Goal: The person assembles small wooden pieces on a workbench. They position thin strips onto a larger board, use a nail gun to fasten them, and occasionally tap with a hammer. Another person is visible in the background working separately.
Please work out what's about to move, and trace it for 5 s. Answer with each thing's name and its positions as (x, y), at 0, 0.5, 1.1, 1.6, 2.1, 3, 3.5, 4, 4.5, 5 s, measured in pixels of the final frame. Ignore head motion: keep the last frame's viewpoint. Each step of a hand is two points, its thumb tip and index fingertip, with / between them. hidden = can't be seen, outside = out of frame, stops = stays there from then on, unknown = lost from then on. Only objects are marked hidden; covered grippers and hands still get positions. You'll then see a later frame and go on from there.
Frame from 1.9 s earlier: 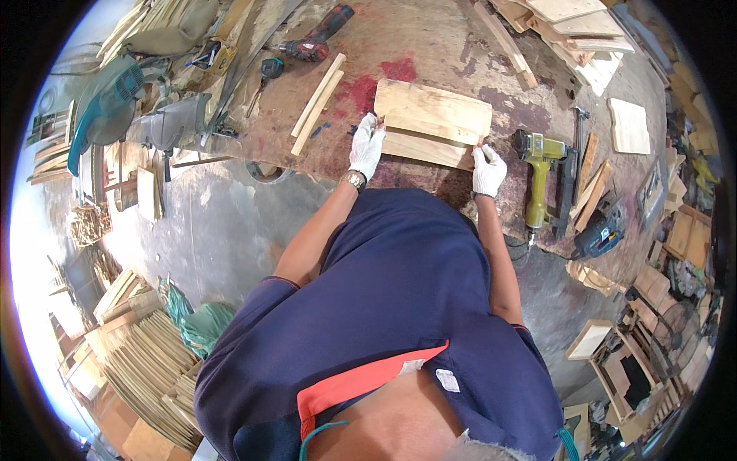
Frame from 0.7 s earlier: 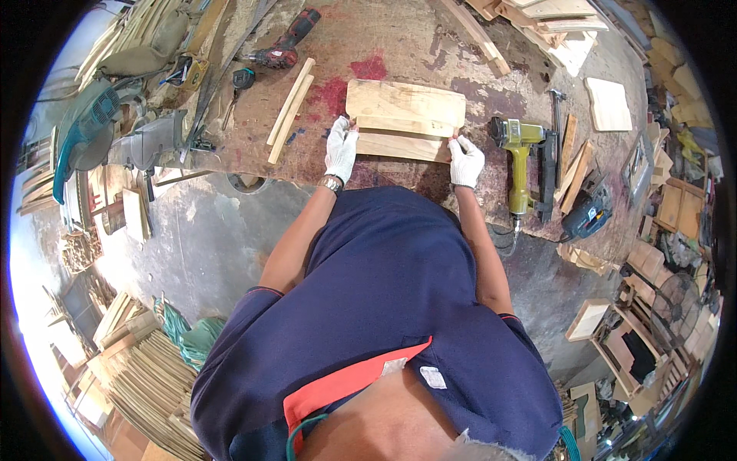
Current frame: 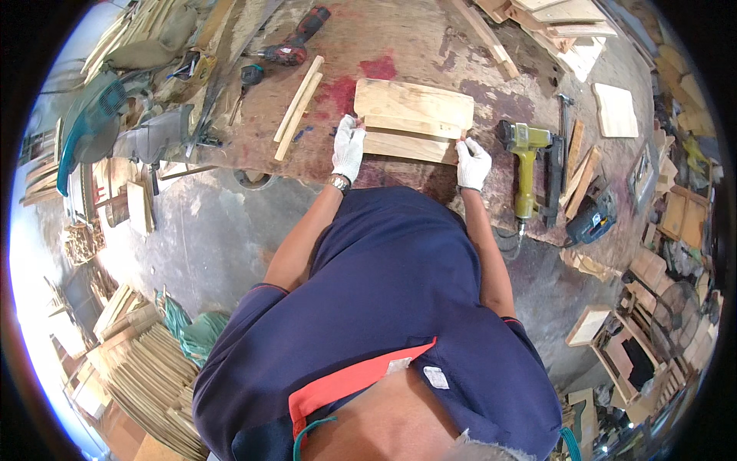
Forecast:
thin pale wooden strip: (412, 127) (416, 126) (411, 126) (409, 127) (411, 128) (412, 126) (404, 126) (401, 127) (397, 128) (385, 128)
olive-green nail gun: (529, 161) (529, 161) (530, 159) (531, 158) (530, 161) (530, 161) (532, 157) (504, 166) (492, 160) (464, 150)
left hand: (363, 125)/(358, 122) (375, 121)/(367, 129) (378, 123)/(362, 129) (378, 122)/(365, 127) (374, 125)/(368, 127) (372, 123)/(367, 129) (380, 122)/(366, 128) (382, 121)/(365, 127) stops
right hand: (458, 140)/(459, 137) (460, 142)/(460, 140) (515, 163)/(546, 152) (517, 159)/(542, 147) (459, 146)/(464, 137) (465, 143)/(469, 135) (517, 162)/(549, 148) (496, 177)/(493, 170) (479, 172)/(477, 162) (454, 164)/(452, 145)

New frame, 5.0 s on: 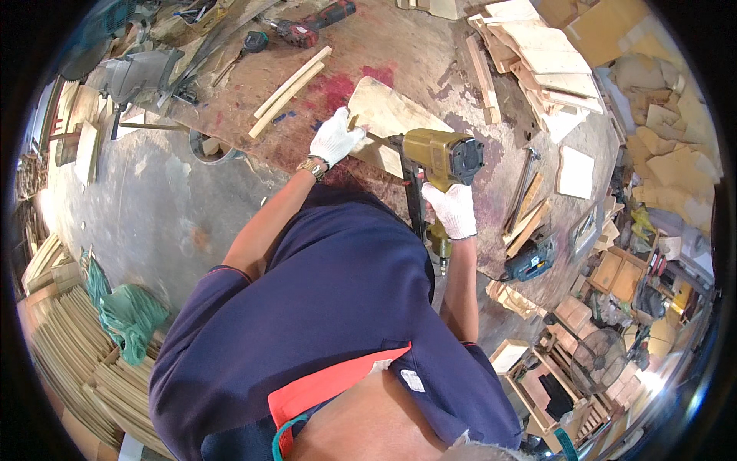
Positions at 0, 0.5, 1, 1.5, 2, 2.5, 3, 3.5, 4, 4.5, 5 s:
thin pale wooden strip: (286, 99) (286, 99) (286, 99) (286, 99) (286, 99) (306, 89) (380, 143) stops
olive-green nail gun: (439, 175) (424, 164) (463, 184) (477, 196) (484, 191) stops
left hand: (368, 130)/(347, 121) (353, 148)/(340, 110) (349, 146)/(323, 105) (362, 139)/(368, 117) (286, 117)/(266, 107) (278, 142)/(274, 136) (333, 139)/(336, 125) (325, 137)/(326, 127) stops
right hand: (425, 186)/(427, 168) (413, 175)/(415, 163) (451, 186)/(450, 189) (462, 197)/(492, 185) (442, 180)/(464, 171) (432, 158)/(447, 152) (426, 160)/(432, 145) (421, 160)/(427, 150) stops

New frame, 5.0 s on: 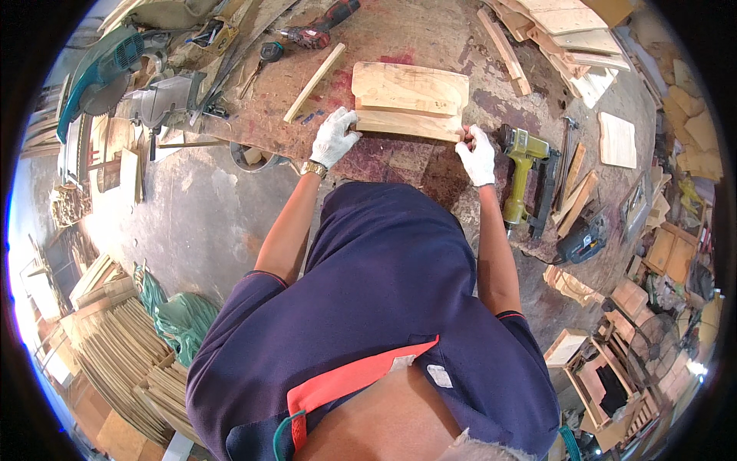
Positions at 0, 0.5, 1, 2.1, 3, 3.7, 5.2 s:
wide wooden board: (409, 100) (409, 100) (409, 100) (409, 100) (409, 100) (409, 100) (379, 117)
thin pale wooden strip: (408, 129) (408, 129) (407, 129) (409, 127) (408, 124) (391, 119) (375, 84)
thin brownish wooden strip: (578, 206) (578, 206) (578, 206) (578, 206) (578, 206) (578, 206) (563, 148)
olive-green nail gun: (524, 167) (524, 167) (524, 167) (511, 173) (489, 161) (458, 151) (499, 165)
left hand: (358, 133)/(354, 122) (360, 120)/(345, 124) (377, 121)/(359, 121) (385, 122)/(358, 125) (387, 120)/(361, 121) (378, 121)/(361, 115) (327, 123)/(318, 109)
right hand: (457, 142)/(464, 133) (456, 137)/(463, 135) (456, 137)/(463, 133) (505, 182)/(503, 170) (479, 174)/(473, 167) (453, 169)/(451, 157) (540, 178)/(538, 176)

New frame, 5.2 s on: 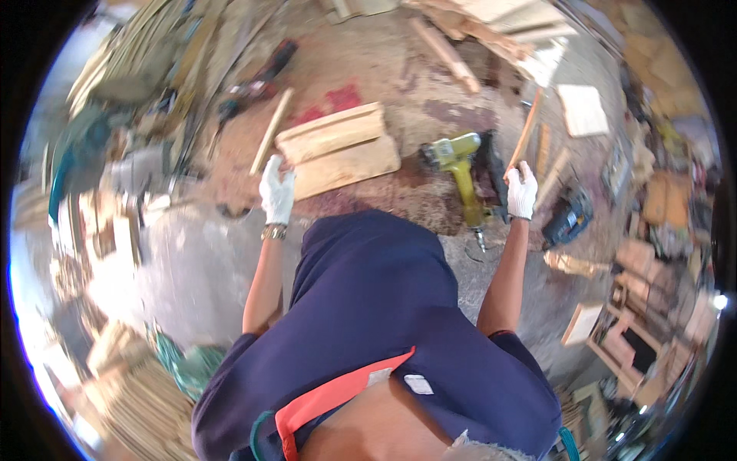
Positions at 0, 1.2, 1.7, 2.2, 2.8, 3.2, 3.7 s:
wide wooden board: (339, 151) (318, 158) stops
thin brownish wooden strip: (525, 135) (338, 181) stops
left hand: (292, 167)/(281, 156) (302, 195)/(298, 190) (303, 195)/(298, 190) (303, 195)/(298, 191) (302, 196)/(298, 190) (300, 192)/(293, 193) (309, 180)/(302, 186)
right hand: (509, 171)/(508, 169) (396, 164)/(398, 158) stops

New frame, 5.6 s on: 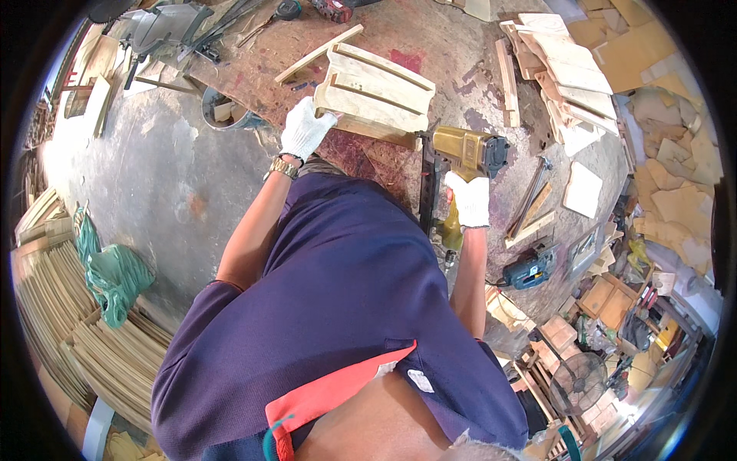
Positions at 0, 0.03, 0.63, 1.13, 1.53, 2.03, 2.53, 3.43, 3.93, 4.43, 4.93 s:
wide wooden board: (375, 95) (375, 95) (375, 95) (375, 95) (375, 95) (343, 84) (365, 91) (378, 88) stops
thin brownish wooden strip: (372, 130) (372, 130) (371, 123) (362, 118) (351, 115) hidden hidden hidden hidden hidden hidden
olive-green nail gun: (459, 172) (459, 172) (451, 174) (434, 161) (419, 154) (477, 175) (470, 178) stops
dark metal hammer: (532, 190) (532, 190) (532, 190) (532, 190) (532, 190) (532, 190) (532, 182) (437, 142) (427, 138) (415, 147) (418, 127)
left hand: (338, 115)/(318, 111) (337, 115)/(318, 111) (341, 109)/(320, 106) (344, 108)/(322, 104) (339, 106)/(316, 108) (405, 96)/(415, 80) (422, 100)/(422, 78) (340, 95)/(321, 73) stops
right hand: (445, 175)/(449, 177) (445, 175)/(448, 178) (438, 183)/(439, 180) (424, 172)/(423, 156) (412, 165)/(413, 148) (463, 181)/(485, 162) (519, 200)/(526, 202) (424, 152)/(428, 157) (420, 148)/(420, 153) (412, 153)/(421, 155) (414, 143)/(417, 150)

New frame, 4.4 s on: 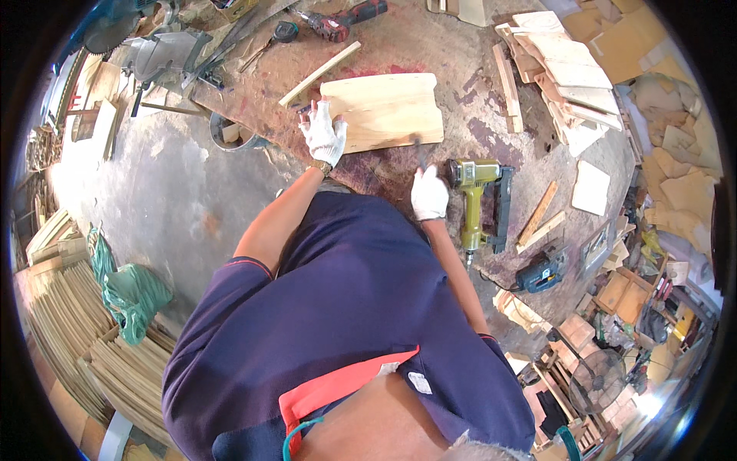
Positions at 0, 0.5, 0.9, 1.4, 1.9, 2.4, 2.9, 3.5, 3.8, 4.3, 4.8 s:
dark metal hammer: (421, 165) (423, 146) (417, 147) (396, 155) (362, 144) (379, 153) (343, 104) (367, 114) (368, 122) (375, 98) (385, 129)
left hand: (340, 119)/(323, 97) (343, 118)/(324, 96) (342, 118)/(324, 96) (344, 119)/(325, 96) (339, 117)/(326, 96) (340, 120)/(328, 99) (339, 118)/(329, 96) (342, 122)/(339, 100) (342, 121)/(337, 100) (350, 119)/(339, 99) (355, 123)/(341, 97)
right hand: (419, 170)/(429, 171) (420, 161)/(424, 167) (411, 164)/(416, 166) (398, 164)/(409, 168) (379, 154)/(391, 156) (389, 172)/(397, 167) (366, 122)/(376, 123) (380, 132)/(392, 135) (381, 133)/(393, 136) (390, 121)/(403, 123) (392, 140)/(403, 146)

